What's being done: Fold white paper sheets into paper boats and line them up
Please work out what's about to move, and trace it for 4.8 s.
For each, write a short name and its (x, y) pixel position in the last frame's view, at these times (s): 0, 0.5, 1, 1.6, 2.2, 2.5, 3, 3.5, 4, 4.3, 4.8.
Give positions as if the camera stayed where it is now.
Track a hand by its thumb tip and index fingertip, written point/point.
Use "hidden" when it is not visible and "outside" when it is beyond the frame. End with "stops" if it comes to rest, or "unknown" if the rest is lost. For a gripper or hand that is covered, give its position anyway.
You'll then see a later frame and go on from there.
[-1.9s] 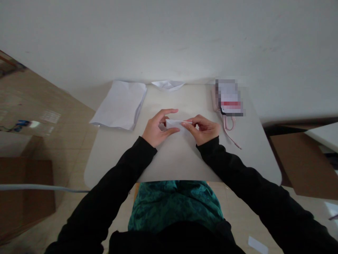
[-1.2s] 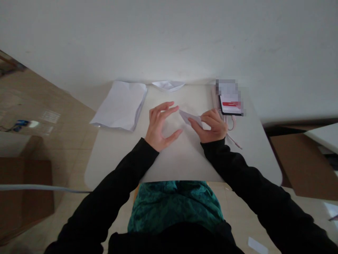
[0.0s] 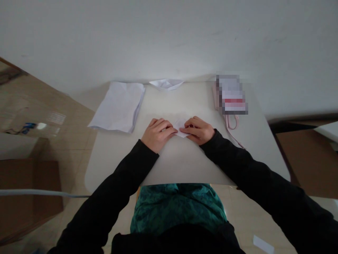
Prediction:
left hand: (177, 133)/(177, 132) (177, 134)/(178, 132) (177, 127)/(174, 128) (178, 131)/(174, 133) (179, 132)/(173, 135) (182, 131)/(173, 135) (177, 130)/(175, 133) (177, 135)/(175, 138) (175, 142)/(176, 136) (175, 142)/(175, 138) (179, 135)/(174, 140)
right hand: (184, 132)/(181, 133) (189, 136)/(190, 135) (188, 127)/(192, 128) (186, 130)/(190, 130) (186, 131)/(192, 130) (185, 130)/(192, 131) stops

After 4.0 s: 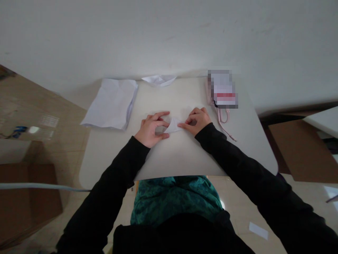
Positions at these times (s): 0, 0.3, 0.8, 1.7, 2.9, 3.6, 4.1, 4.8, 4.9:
partly folded white paper boat: (173, 126) (173, 126) (171, 126) (170, 127) (179, 128) (181, 127) (178, 127) (172, 128) (171, 128)
left hand: (169, 137)/(169, 131) (169, 136)/(169, 133) (172, 129)/(168, 135) (171, 129)/(164, 134) (178, 131)/(175, 132) (178, 131)/(175, 131) (174, 131)/(174, 130) (162, 138)/(171, 128) (161, 135)/(170, 128)
right hand: (177, 125)/(185, 126) (176, 123)/(184, 127) (175, 123)/(185, 127) (176, 124)/(184, 127) (189, 132)/(181, 132) (196, 131)/(189, 126) (188, 136)/(180, 130) (177, 128)/(175, 129) (175, 128)/(175, 128)

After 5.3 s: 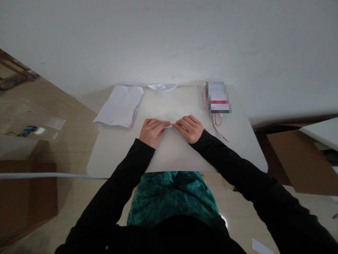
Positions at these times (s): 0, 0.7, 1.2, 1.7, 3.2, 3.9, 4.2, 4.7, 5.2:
partly folded white paper boat: (172, 125) (171, 123) (181, 114) (177, 117) (167, 100) (173, 116) (175, 116) (177, 116) (175, 111)
left hand: (166, 127)/(171, 125) (162, 120)/(162, 120) (183, 108)/(181, 107) (179, 104)/(176, 106) (165, 97)/(165, 103) (174, 108)/(166, 120) (177, 112)/(174, 108) (177, 112)/(169, 110) (179, 118)/(174, 112)
right hand: (177, 127)/(172, 128) (182, 119)/(180, 122) (186, 115)/(184, 116) (179, 118)/(180, 119) (168, 108)/(171, 116) (175, 108)/(183, 120) (179, 107)/(185, 120) (183, 101)/(186, 117) (177, 105)/(179, 114)

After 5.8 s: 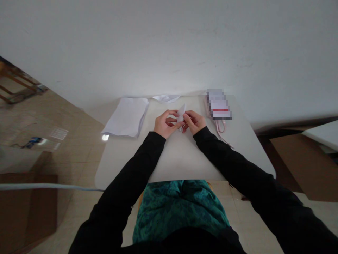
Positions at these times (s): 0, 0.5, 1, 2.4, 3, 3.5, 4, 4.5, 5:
partly folded white paper boat: (181, 115) (182, 116) (181, 117) (178, 114) (181, 119) (184, 122) (186, 123) (184, 123) (186, 127)

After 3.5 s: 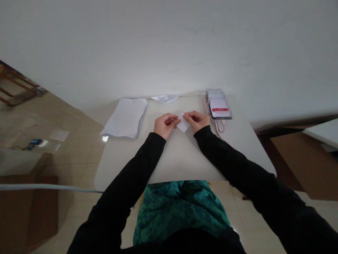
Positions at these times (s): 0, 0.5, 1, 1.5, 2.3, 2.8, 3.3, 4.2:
left hand: (182, 121)/(178, 120) (186, 127)/(182, 121) (183, 123)/(180, 120) (185, 124)/(181, 122) (179, 116)/(178, 117) (181, 118)/(181, 119) stops

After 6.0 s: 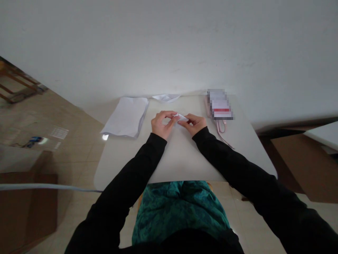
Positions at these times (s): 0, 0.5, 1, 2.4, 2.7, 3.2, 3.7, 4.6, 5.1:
partly folded white paper boat: (181, 118) (182, 122) (181, 122) (184, 123) stops
left hand: (179, 116)/(177, 115) (181, 119)/(180, 114) (181, 118)/(180, 120) (182, 126)/(182, 124) (185, 125)/(184, 124) (185, 125)/(183, 125) (186, 124)/(183, 123) (180, 125)/(178, 123) (182, 126)/(183, 123)
right hand: (178, 121)/(179, 121) (184, 116)/(183, 118) (183, 120)/(183, 118) (191, 120)/(186, 118) (188, 121)/(184, 122) stops

